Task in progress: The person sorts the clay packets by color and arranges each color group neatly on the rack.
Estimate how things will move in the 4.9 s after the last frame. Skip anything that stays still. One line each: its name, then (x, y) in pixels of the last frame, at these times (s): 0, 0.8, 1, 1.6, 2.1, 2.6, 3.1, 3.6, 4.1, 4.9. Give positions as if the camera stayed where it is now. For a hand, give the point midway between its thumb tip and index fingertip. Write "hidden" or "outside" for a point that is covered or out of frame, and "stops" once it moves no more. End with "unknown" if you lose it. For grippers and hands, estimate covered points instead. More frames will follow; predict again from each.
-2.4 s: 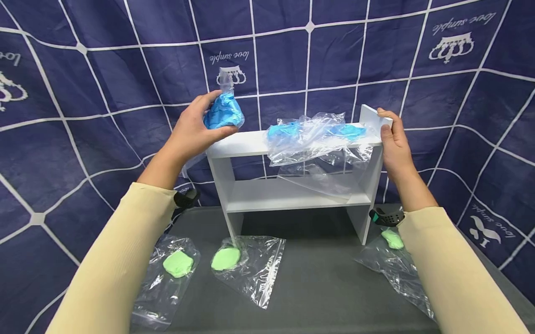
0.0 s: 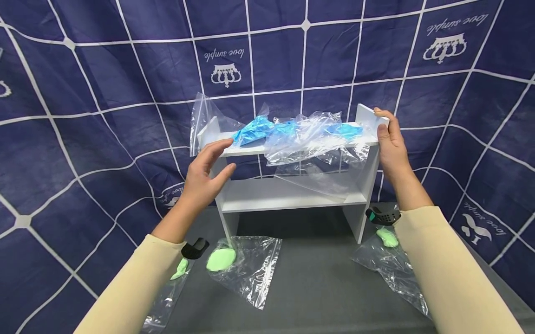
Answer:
green clay packet: (180, 271) (180, 271) (180, 271) (180, 271) (180, 271) (174, 262) (173, 265) (173, 267) (177, 259) (204, 241)
left hand: (227, 152) (200, 204) (195, 212) (183, 234) (177, 254) (174, 265) (171, 269) (171, 270) (177, 261) (206, 242)

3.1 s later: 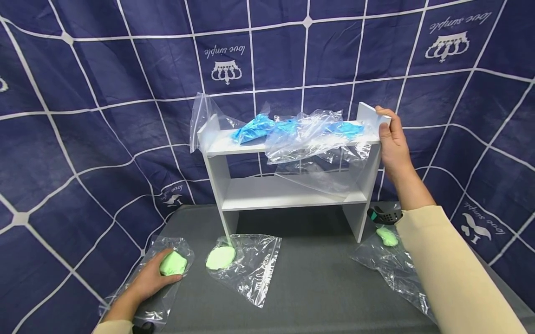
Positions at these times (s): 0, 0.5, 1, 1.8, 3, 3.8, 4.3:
green clay packet: (172, 264) (173, 266) (177, 258) (204, 241) (246, 194) (253, 192) (254, 193)
left hand: (170, 268) (170, 268) (176, 259) (205, 241) (245, 193) (248, 182) (248, 186)

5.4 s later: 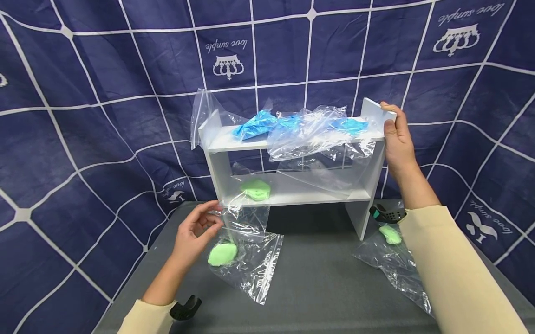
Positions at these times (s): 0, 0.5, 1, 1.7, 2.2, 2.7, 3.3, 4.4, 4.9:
green clay packet: (223, 254) (223, 254) (223, 254) (223, 254) (223, 255) (223, 258) (226, 263) (264, 267) (281, 255)
left hand: (214, 216) (195, 230) (205, 245) (218, 255) (219, 255) (220, 258) (224, 267) (265, 269) (282, 256)

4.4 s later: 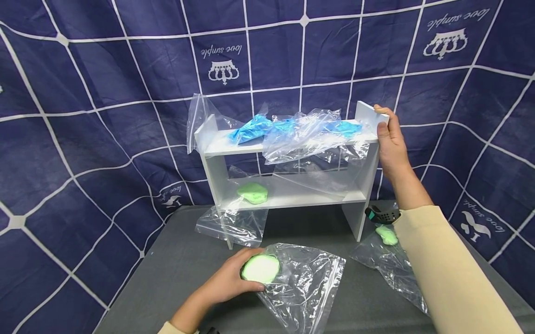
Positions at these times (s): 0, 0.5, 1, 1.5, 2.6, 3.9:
green clay packet: (262, 269) (278, 257) (300, 252) (282, 213) (278, 185) (278, 190)
left hand: (262, 272) (279, 258) (300, 252) (283, 212) (276, 182) (239, 179)

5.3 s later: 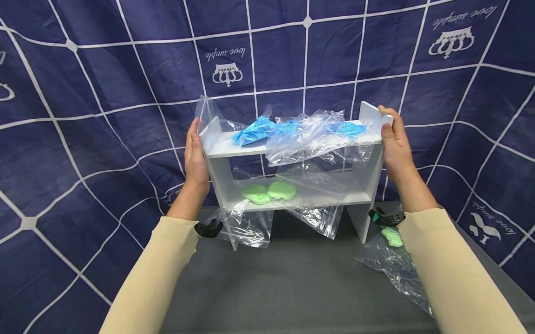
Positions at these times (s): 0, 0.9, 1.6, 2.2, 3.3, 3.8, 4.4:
left hand: (189, 124) (203, 121) (201, 131) stops
right hand: (383, 114) (383, 114) (383, 114) (394, 123) (393, 205) (388, 227) (386, 239)

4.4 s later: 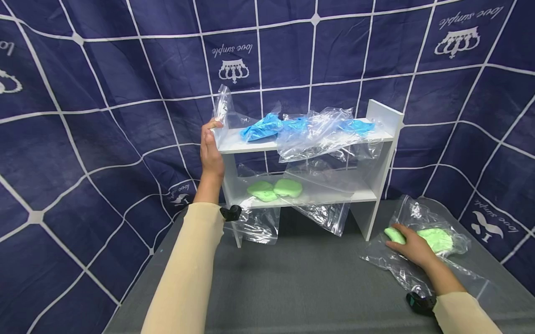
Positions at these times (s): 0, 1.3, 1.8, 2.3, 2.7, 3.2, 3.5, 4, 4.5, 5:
green clay packet: (395, 236) (394, 237) (394, 230) (383, 218) (361, 208) (344, 193) (338, 186) (325, 179) (313, 176) (312, 181)
right hand: (391, 236) (392, 240) (393, 233) (383, 221) (361, 210) (342, 195) (335, 184) (323, 178) (309, 175) (311, 178)

